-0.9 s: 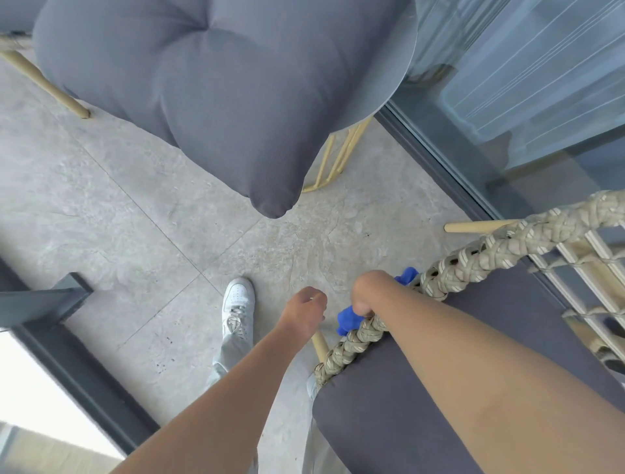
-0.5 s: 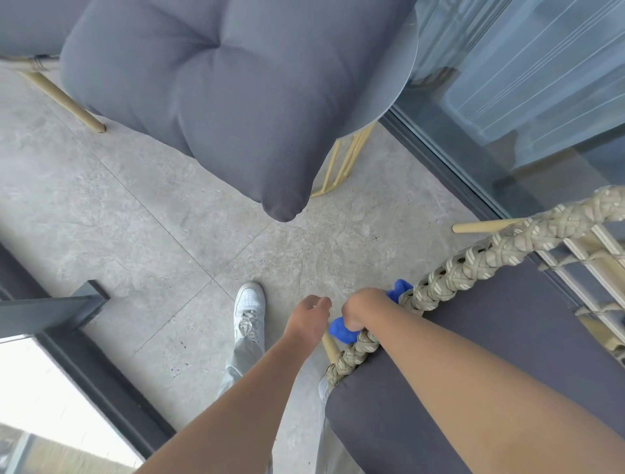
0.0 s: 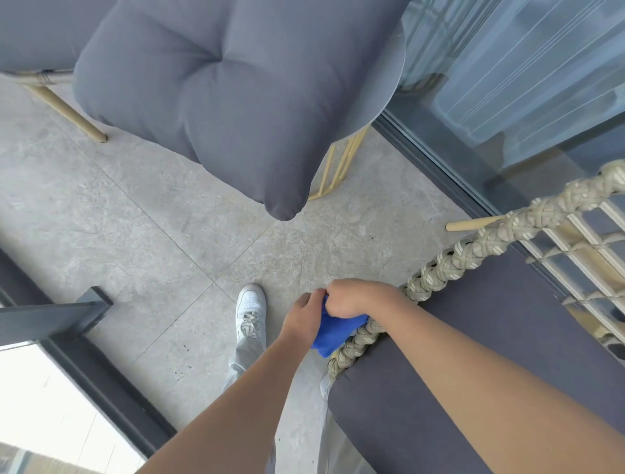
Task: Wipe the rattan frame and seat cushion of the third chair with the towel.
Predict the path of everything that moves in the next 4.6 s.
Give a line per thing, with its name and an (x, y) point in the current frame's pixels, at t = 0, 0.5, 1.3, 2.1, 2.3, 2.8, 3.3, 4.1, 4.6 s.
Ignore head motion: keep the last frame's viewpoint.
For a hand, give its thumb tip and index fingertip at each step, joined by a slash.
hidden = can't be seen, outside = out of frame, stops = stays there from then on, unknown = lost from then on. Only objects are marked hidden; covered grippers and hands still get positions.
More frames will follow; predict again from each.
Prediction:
blue towel: (336, 329) (355, 254) outside (159, 8) outside outside hidden outside outside
gray tufted back cushion: (249, 73) (249, 73) (249, 73) (264, 58) (284, 27) outside outside outside outside
left hand: (321, 292)/(330, 302) (347, 192)/(349, 220) outside outside outside unknown
right hand: (333, 303)/(334, 313) (372, 236)/(364, 218) outside outside/(354, 38) outside/(393, 8) unknown

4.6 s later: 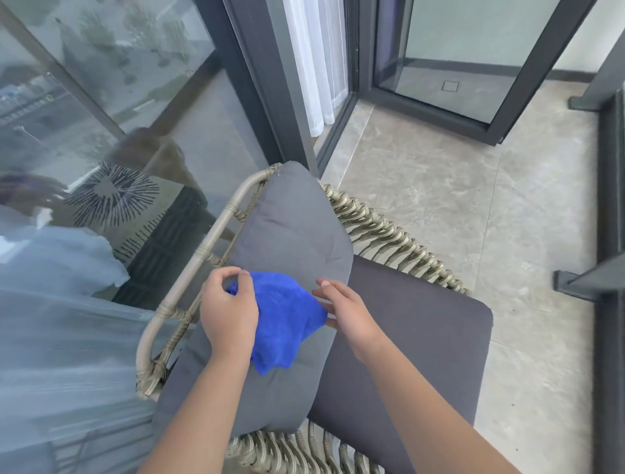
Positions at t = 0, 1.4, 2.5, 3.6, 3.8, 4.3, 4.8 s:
blue towel: (281, 318) hidden hidden outside outside outside outside

